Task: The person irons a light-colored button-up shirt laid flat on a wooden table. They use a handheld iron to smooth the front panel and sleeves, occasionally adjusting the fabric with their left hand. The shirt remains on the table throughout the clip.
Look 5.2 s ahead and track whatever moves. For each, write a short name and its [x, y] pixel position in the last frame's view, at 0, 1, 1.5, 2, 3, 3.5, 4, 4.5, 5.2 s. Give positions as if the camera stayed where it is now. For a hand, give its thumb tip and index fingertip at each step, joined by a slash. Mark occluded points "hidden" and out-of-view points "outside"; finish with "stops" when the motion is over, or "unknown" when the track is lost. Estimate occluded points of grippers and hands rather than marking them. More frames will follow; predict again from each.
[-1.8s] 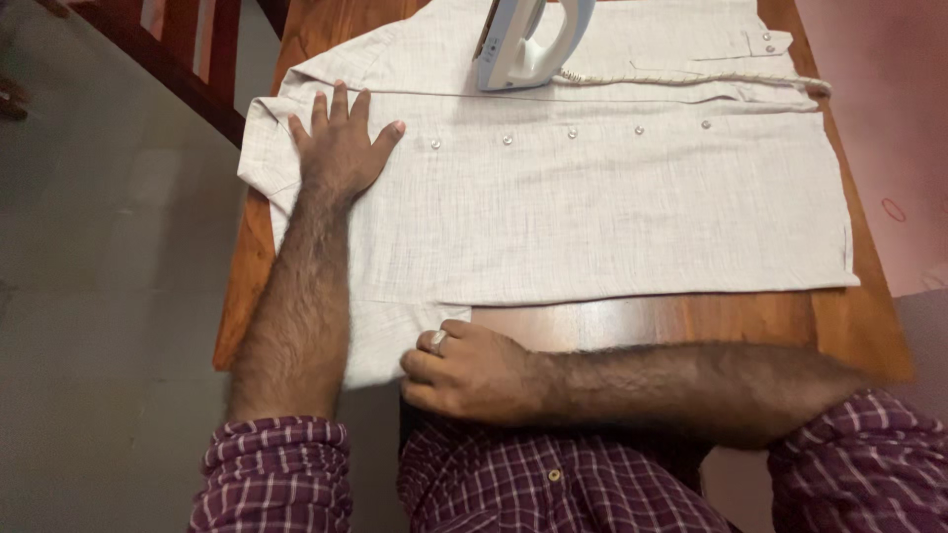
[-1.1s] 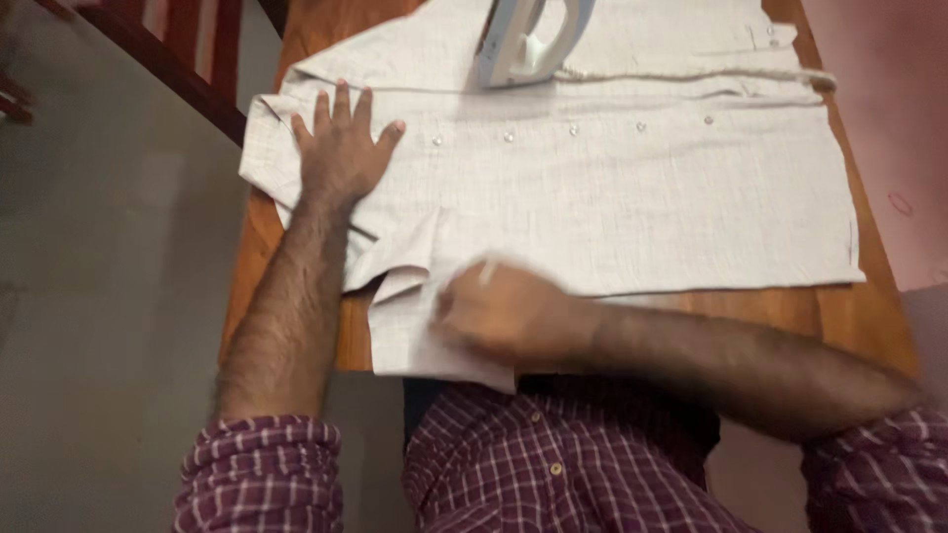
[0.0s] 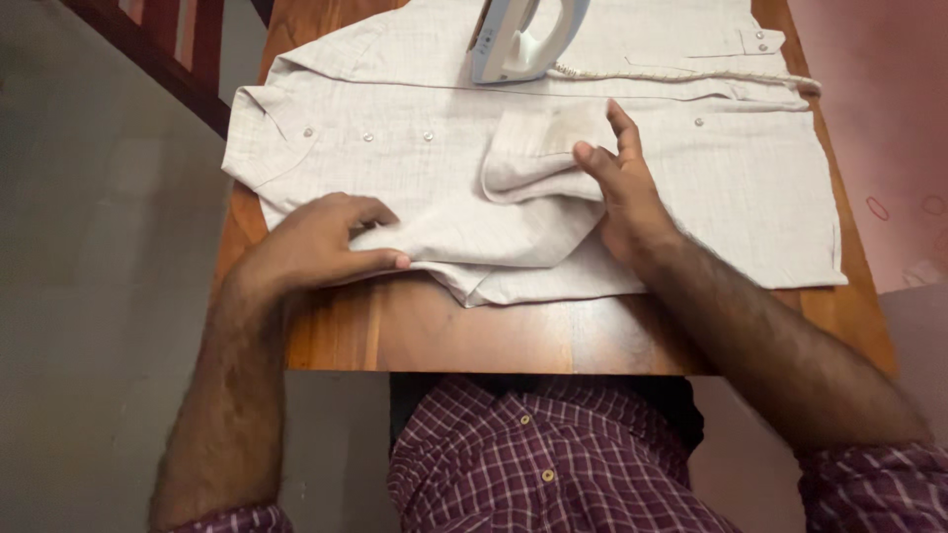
left hand: [397, 252]/[387, 221] [372, 160]/[364, 157] [447, 292]/[464, 271] [449, 304]/[455, 297] [348, 178]/[334, 178] [433, 289]/[405, 256] [459, 301]/[420, 306] [528, 243]/[498, 169] [532, 258]/[501, 175]
right hand: [588, 143]/[607, 104] [835, 22]/[842, 18] [888, 58]/[879, 49] [883, 78]/[879, 70] [838, 133]/[850, 89] [812, 124]/[813, 115] [804, 137]/[827, 104] [529, 236]/[522, 177] [816, 133]/[833, 109]

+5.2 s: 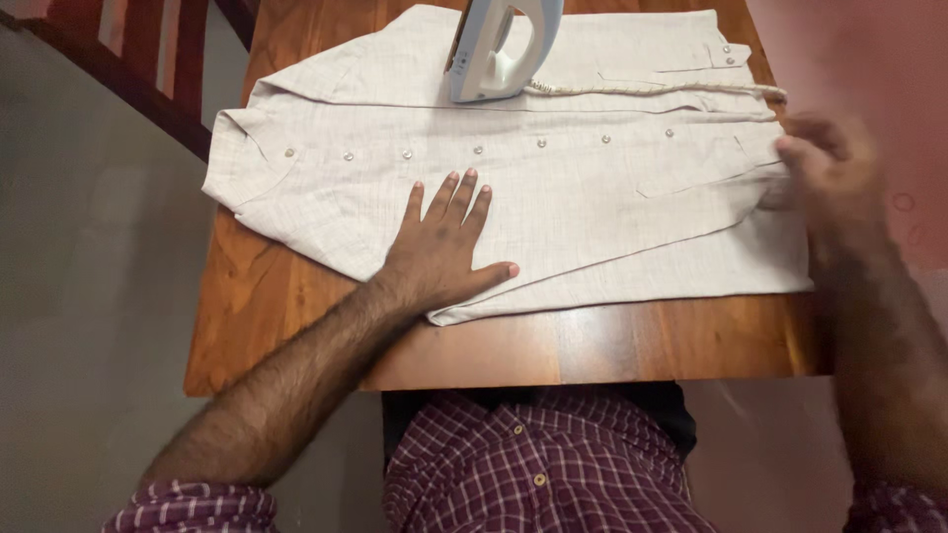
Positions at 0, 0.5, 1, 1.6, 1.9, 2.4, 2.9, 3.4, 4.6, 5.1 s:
white and blue corded iron: [501, 47] [501, 47] [501, 47] [501, 47] [501, 47] [501, 47] [493, 47] [496, 53] [429, 212] [443, 246]
left hand: [510, 272]/[478, 193] [508, 272]/[479, 194] [507, 278]/[480, 200] [462, 301]/[444, 214] [428, 302]/[404, 216] [347, 221]/[321, 174] [335, 192]/[304, 163] [336, 195]/[298, 166] [336, 195]/[287, 156] [330, 194]/[285, 161]
right hand: [772, 147]/[786, 124] [807, 159]/[809, 157] [733, 195]/[750, 155] [702, 214]/[730, 164] [701, 217]/[729, 166] [670, 199]/[724, 115] [517, 38]/outside outside [409, 202]/[414, 165] [439, 242]/[436, 204]

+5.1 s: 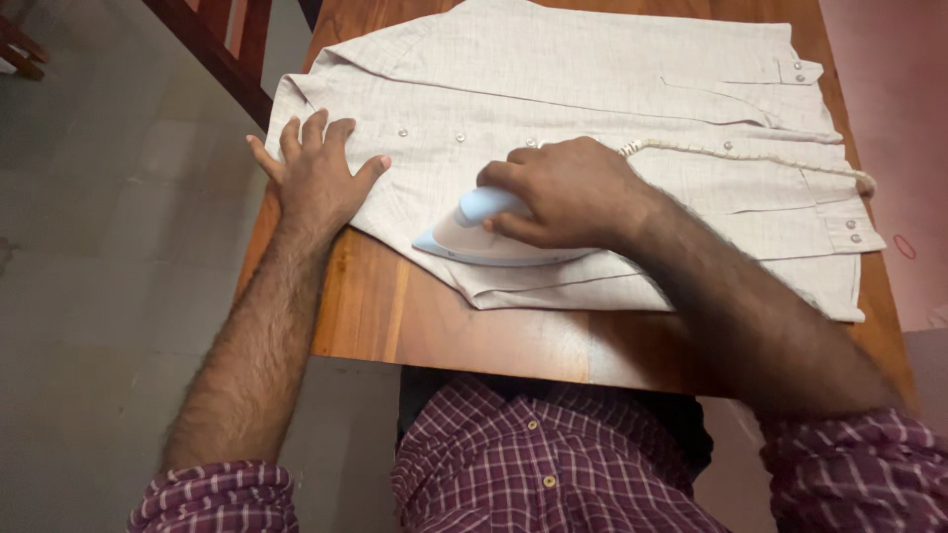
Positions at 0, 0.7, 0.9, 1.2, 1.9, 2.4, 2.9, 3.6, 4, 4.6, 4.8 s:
white and blue corded iron: [508, 227] [531, 252] [527, 249] [524, 241] [528, 203] [526, 217] [530, 238] [545, 250] [538, 230] [537, 210] [541, 197]
left hand: [385, 166]/[345, 129] [384, 163]/[347, 128] [405, 184]/[372, 132] [413, 199]/[392, 137] [423, 223]/[415, 171] [425, 238]/[415, 166] stops
right hand: [495, 223]/[494, 185] [534, 256]/[521, 220] [526, 255]/[517, 218] [513, 243]/[518, 208] [501, 178]/[538, 157] [506, 206]/[525, 169] [518, 240]/[526, 204] [529, 256]/[537, 221] [511, 226]/[529, 194] [511, 187]/[542, 163] [511, 163]/[550, 152]

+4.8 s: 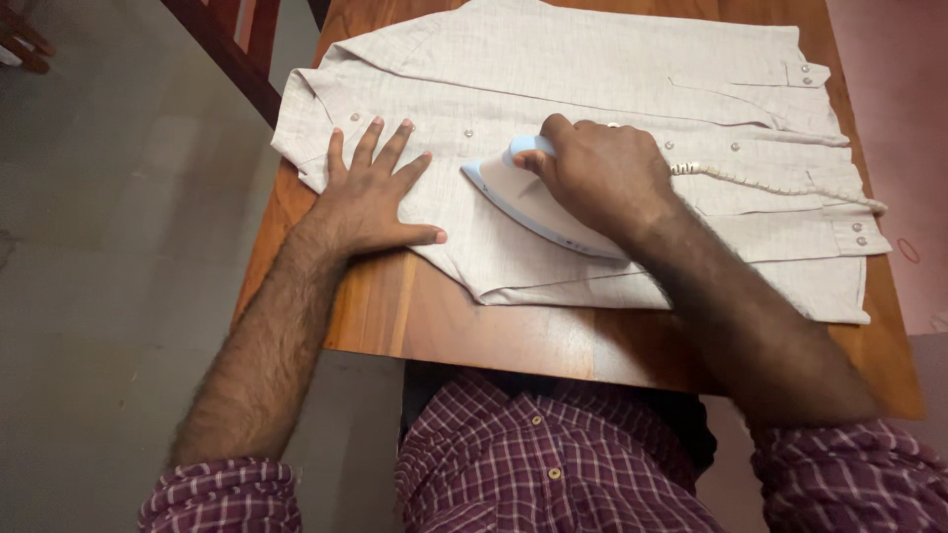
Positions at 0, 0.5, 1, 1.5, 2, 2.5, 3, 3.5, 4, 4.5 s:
white and blue corded iron: [550, 192] [550, 212] [560, 239] [558, 237] [561, 203] [564, 184] [563, 185] [567, 186] [600, 210] [611, 247]
left hand: [442, 244]/[421, 158] [437, 253]/[414, 157] [440, 247]/[412, 154] [465, 274]/[437, 172] [467, 281]/[431, 163] [464, 281]/[436, 167] [482, 228]/[455, 159] [475, 191]/[465, 161] stops
right hand: [520, 159]/[558, 149] [526, 195]/[548, 167] [545, 241]/[551, 209] [546, 235]/[554, 202] [537, 183]/[563, 160] [532, 150]/[571, 140] [530, 149]/[572, 138] [552, 155]/[549, 121] [593, 185]/[591, 149] [611, 243]/[591, 210]

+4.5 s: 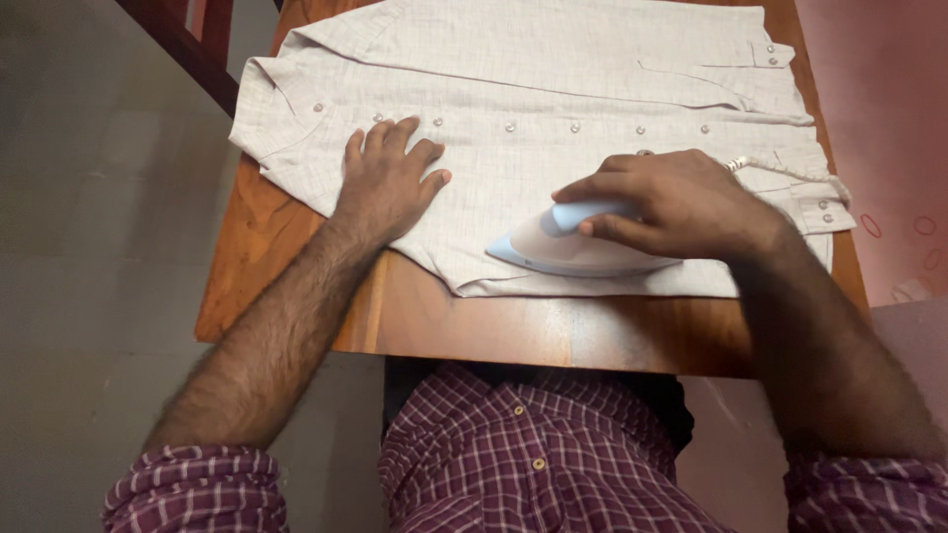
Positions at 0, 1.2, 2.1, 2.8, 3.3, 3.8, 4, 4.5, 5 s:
white and blue corded iron: [587, 234] [659, 236] [759, 219] [754, 191] [759, 191] [756, 214] [756, 219] [757, 195] [757, 185]
left hand: [446, 180]/[435, 149] [474, 292]/[479, 184] [475, 291]/[480, 184] [474, 295]/[480, 187] [471, 274]/[463, 170] [466, 243]/[443, 157] [463, 248]/[441, 157] [462, 255]/[441, 159] [462, 256]/[440, 158]
right hand: [587, 230]/[566, 197] [649, 233]/[647, 199] [760, 196]/[778, 170] [757, 149]/[793, 134] [759, 144]/[797, 130] [757, 190]/[773, 163] [758, 201]/[769, 176] [756, 155]/[782, 142] [762, 142]/[799, 131]

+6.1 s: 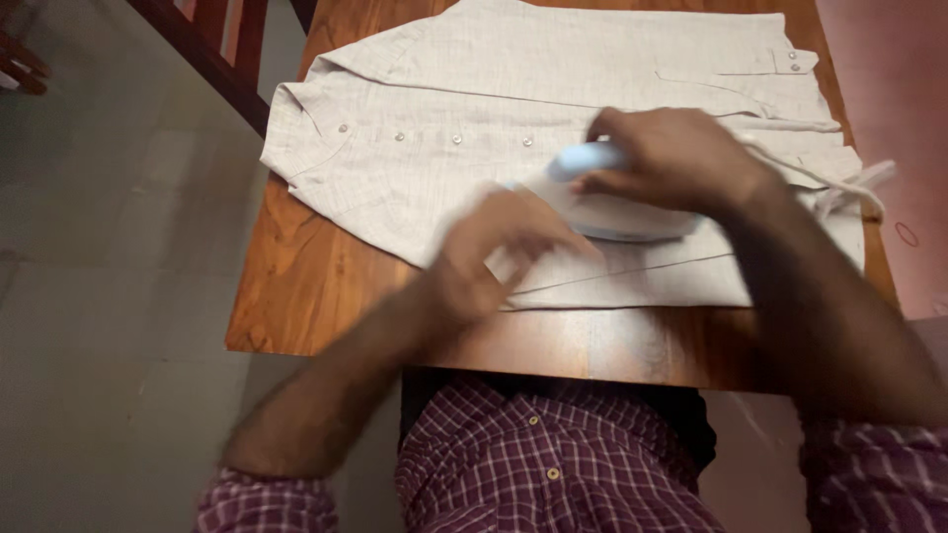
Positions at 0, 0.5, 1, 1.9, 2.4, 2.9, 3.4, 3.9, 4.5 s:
white and blue corded iron: [597, 192] [486, 190] [479, 187] [483, 198] [513, 236] [534, 241] [534, 256] [562, 221] [617, 212]
left hand: [537, 248]/[576, 250] outside outside [389, 71]/[393, 85] [402, 79]/[402, 94] [402, 82]/[403, 97] [403, 82]/[403, 98] [408, 85]/[406, 102] [412, 88]/[407, 102]
right hand: [586, 181]/[598, 150] [449, 174]/[484, 142] [450, 172]/[483, 137] [457, 196]/[473, 156] [496, 243]/[508, 197] [521, 242]/[546, 200] [524, 261]/[543, 214] [546, 206]/[581, 173] [608, 197]/[637, 158]

